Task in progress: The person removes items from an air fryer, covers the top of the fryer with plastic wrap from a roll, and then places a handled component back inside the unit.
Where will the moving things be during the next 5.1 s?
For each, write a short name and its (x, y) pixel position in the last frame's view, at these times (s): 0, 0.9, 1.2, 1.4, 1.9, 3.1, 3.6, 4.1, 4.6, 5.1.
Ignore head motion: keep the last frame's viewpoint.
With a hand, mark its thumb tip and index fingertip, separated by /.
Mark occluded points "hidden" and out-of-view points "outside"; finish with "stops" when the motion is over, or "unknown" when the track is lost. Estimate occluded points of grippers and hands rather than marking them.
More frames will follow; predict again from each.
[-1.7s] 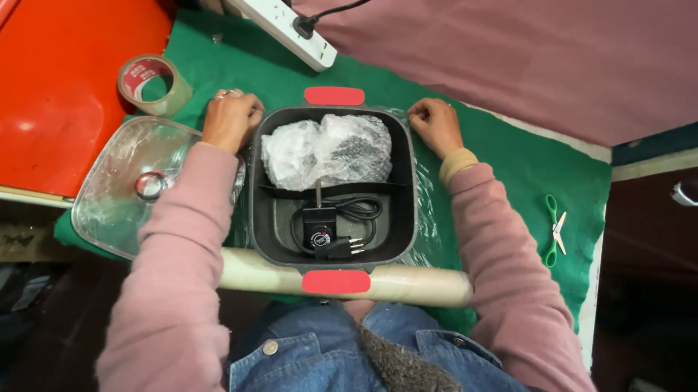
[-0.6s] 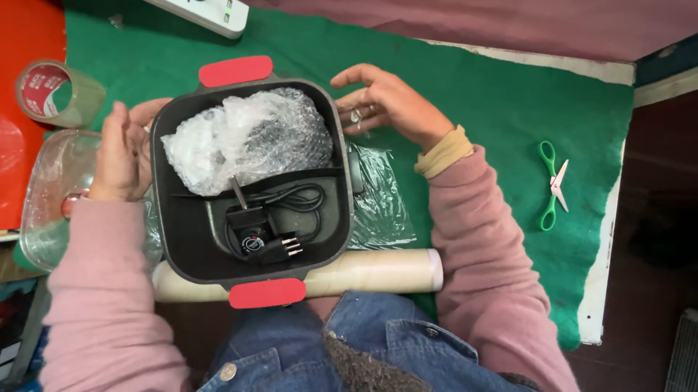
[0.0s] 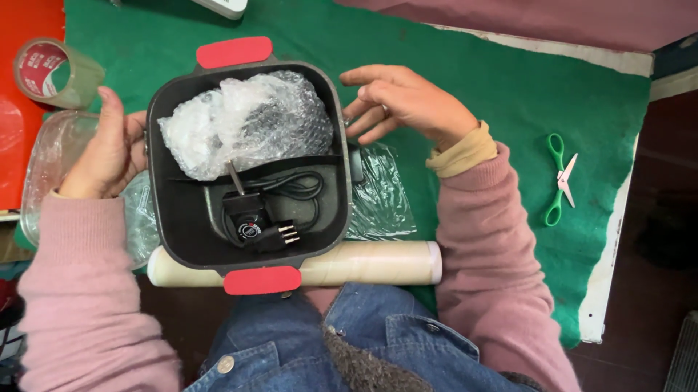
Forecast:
black square electric pot with red handles: (248, 166) (253, 165) (358, 133) stops
left hand: (102, 93)/(177, 114) (140, 119)/(158, 142) (159, 145)/(156, 125) (175, 170)/(176, 125) (193, 173)/(195, 130) (243, 53)/(263, 58) (261, 25)/(284, 35) (283, 22)/(302, 32) (267, 13)/(270, 31) (255, 19)/(232, 21)
right hand: (365, 93)/(343, 80) (352, 103)/(353, 117) (363, 138)/(349, 107) (355, 151)/(344, 111) (387, 78)/(389, 76) (462, 38)/(451, 49) (489, 29)/(474, 39) (468, 2)/(460, 17) (488, 4)/(487, 16) (475, 19)/(490, 15)

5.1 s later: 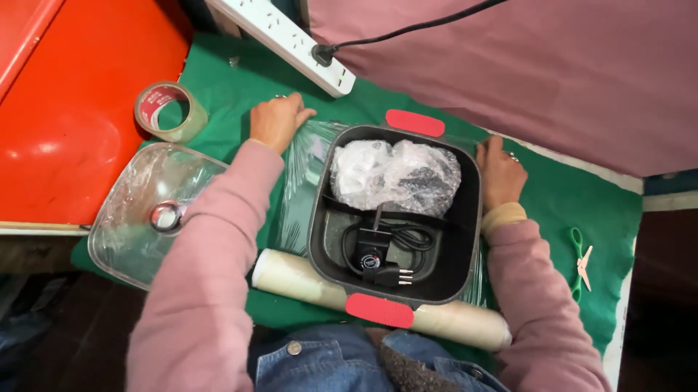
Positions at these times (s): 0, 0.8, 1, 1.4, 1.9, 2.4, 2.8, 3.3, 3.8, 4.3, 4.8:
black square electric pot with red handles: (396, 215) (396, 215) (396, 215) (396, 215) (396, 215) (396, 215) (396, 215) (396, 215) (393, 207) (386, 196) (392, 185)
roll of plastic wrap: (382, 302) (382, 302) (372, 289) (380, 286) (382, 286) (382, 289) (381, 304) (381, 318) (381, 334) (373, 326) (373, 320)
left hand: (315, 115)/(297, 112) (286, 257)/(275, 235) (283, 267)/(260, 243) (279, 275)/(259, 250) (277, 282)/(267, 269) (276, 282)/(268, 273) (275, 282)/(248, 265) (283, 289)/(254, 251) (336, 309)/(323, 306) (340, 293)/(324, 292) (340, 289)/(335, 264)
right hand: (479, 147)/(490, 146) (445, 288)/(465, 251) (449, 289)/(479, 264) (466, 301)/(505, 286) (469, 313)/(503, 288) (483, 310)/(507, 282) (487, 305)/(507, 282) (480, 305)/(516, 270) (441, 252)/(423, 246) (431, 251)/(418, 246) (443, 239)/(427, 233)

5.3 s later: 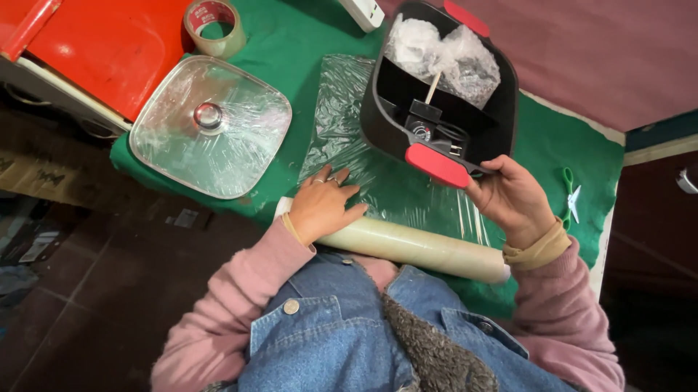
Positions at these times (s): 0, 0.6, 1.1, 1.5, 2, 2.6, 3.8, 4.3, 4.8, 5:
black square electric pot with red handles: (440, 93) (447, 101) (456, 78) (456, 74) (458, 87) (466, 115) (421, 128) (411, 113) stops
roll of plastic wrap: (395, 243) (396, 242) (396, 238) (401, 223) (401, 223) (401, 223) (394, 226) (390, 205) stops
left hand: (362, 209)/(355, 191) (363, 210)/(357, 189) (363, 205)/(354, 183) (428, 168)/(422, 111) (449, 128)/(451, 94) (379, 183)/(364, 127) (358, 234)/(358, 208) (339, 38)/(332, 24) (346, 53)/(352, 45) (350, 49)/(350, 43)
right hand: (487, 162)/(464, 150) (502, 177)/(476, 176) (517, 146)/(469, 138) (518, 152)/(469, 142) (517, 172)/(470, 163) (511, 194)/(482, 203) (462, 188)/(438, 189) (489, 85)/(503, 71) (462, 90)/(459, 84) (472, 76)/(476, 72)

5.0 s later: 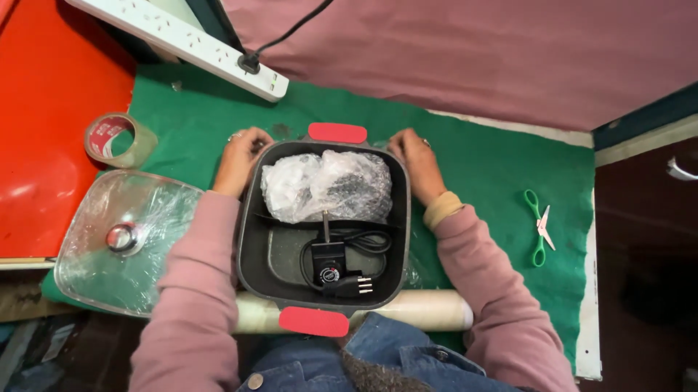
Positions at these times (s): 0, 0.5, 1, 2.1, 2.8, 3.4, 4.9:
left hand: (270, 148)/(269, 142) (255, 135)/(254, 131) (265, 139)/(259, 136) (295, 143)/(274, 129) (270, 142)/(257, 141) (282, 134)/(258, 133) (282, 152)/(286, 136)
right hand: (393, 149)/(396, 145) (413, 138)/(409, 134) (411, 149)/(412, 148) (405, 144)/(413, 142) (383, 180)/(393, 180) (386, 188)/(388, 184) (376, 167)/(381, 149)

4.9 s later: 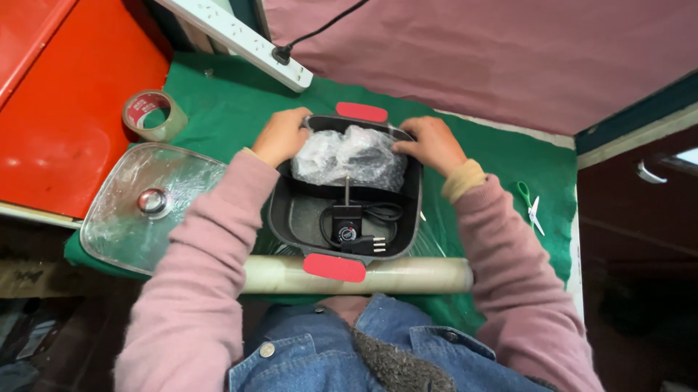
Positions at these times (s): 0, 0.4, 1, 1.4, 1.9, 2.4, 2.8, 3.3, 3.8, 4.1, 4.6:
black square electric pot with red handles: (347, 188) (349, 176) (341, 171) (337, 168) (322, 176) stops
roll of plastic wrap: (351, 275) (351, 275) (351, 275) (351, 275) (351, 275) (352, 255) (348, 261) (347, 264) (349, 274) (349, 270) (351, 282)
left hand: (307, 130)/(311, 116) (294, 125)/(297, 109) (289, 117)/(290, 110) (298, 128)/(294, 117) (226, 221)/(204, 197) (256, 271)/(234, 247) (250, 275)/(229, 252) (244, 277)/(222, 247) (248, 274)/(223, 244) (252, 288)/(230, 251) (256, 298)/(235, 265)
right hand: (394, 148)/(400, 134) (384, 132)/(389, 114) (377, 129)/(384, 110) (380, 131)/(384, 121) (441, 215)/(461, 188) (454, 257)/(467, 239) (466, 261)/(466, 254) (477, 266)/(471, 261) (474, 265)/(487, 254) (463, 284)/(475, 252) (473, 279)/(481, 258)

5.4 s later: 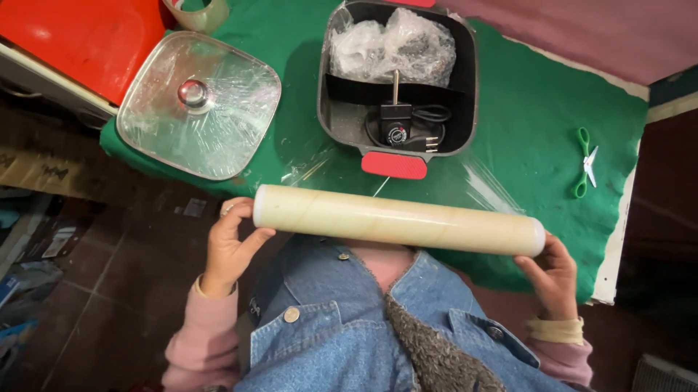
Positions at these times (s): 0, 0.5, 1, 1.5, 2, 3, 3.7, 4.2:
roll of plastic wrap: (398, 221) (407, 177) (412, 152) (412, 139) (410, 120) (415, 133) (425, 125) (427, 127)
left hand: (275, 230)/(262, 215) (249, 160)/(246, 154) (268, 144)/(254, 120) (272, 130)/(236, 85) (272, 92)/(238, 53) (370, 148)/(366, 106) (385, 128)/(381, 87) (393, 114)/(376, 97)
right hand: (516, 258)/(527, 234) (579, 221)/(566, 201) (583, 179)/(576, 176) (561, 176)/(577, 160) (571, 131)/(589, 124) (382, 165)/(408, 97) (401, 135)/(419, 87) (402, 129)/(418, 92)

